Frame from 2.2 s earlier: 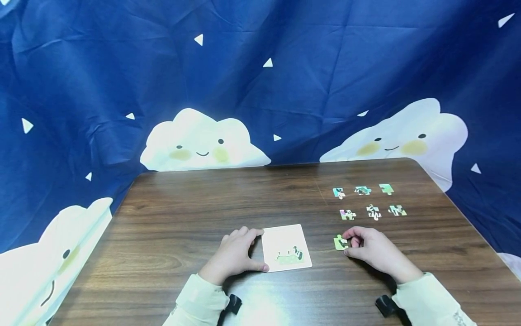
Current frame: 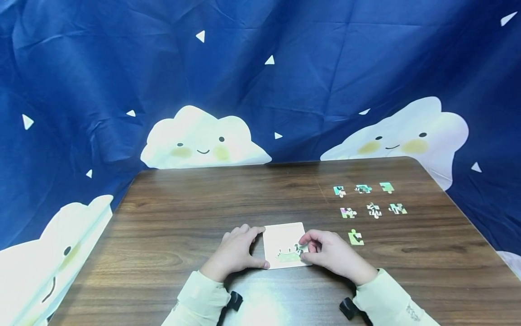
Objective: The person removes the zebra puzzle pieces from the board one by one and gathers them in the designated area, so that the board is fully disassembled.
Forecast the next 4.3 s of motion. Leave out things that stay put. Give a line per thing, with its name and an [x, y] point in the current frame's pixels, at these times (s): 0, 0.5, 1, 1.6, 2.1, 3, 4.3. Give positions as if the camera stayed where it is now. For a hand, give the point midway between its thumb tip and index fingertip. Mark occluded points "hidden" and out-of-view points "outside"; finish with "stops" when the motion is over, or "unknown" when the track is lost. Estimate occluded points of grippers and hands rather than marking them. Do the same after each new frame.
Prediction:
right hand: [307, 252] [295, 256] [297, 256] [297, 256] [295, 260] [295, 264] [295, 253]

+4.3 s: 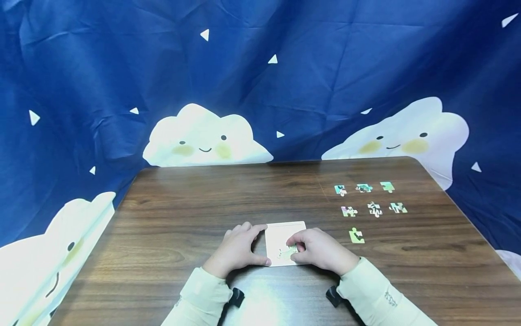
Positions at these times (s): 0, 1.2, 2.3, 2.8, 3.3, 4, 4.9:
green edge puzzle piece with zebra hooves: [288, 251] [298, 247] [351, 242] [369, 239] [382, 236] [386, 234] [388, 235]
right hand: [296, 251] [306, 247] [359, 242] [376, 239] [390, 235] [392, 231] [345, 239]

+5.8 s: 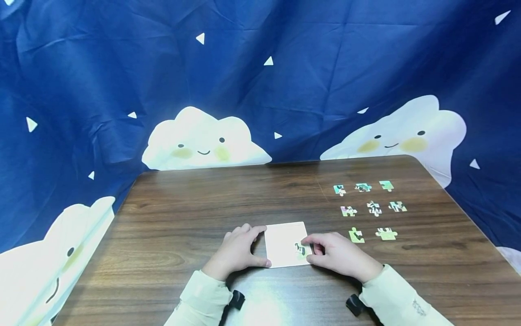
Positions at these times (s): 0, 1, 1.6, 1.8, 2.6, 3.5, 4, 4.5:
green corner puzzle piece with zebra stripes: [301, 250] [300, 247] [299, 249] [299, 249] [297, 251] [311, 251] [331, 251] [357, 246]
right hand: [310, 250] [310, 249] [309, 249] [309, 249] [308, 249] [320, 249] [339, 251] [365, 245]

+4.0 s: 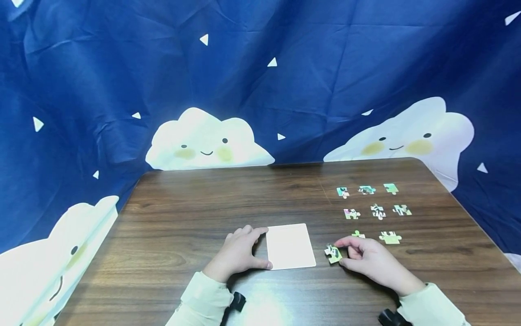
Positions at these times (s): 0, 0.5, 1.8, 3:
green corner puzzle piece with zebra stripes: [333, 254] [359, 249] [417, 237] [417, 235]
right hand: [342, 254] [368, 248] [426, 236] [427, 235]

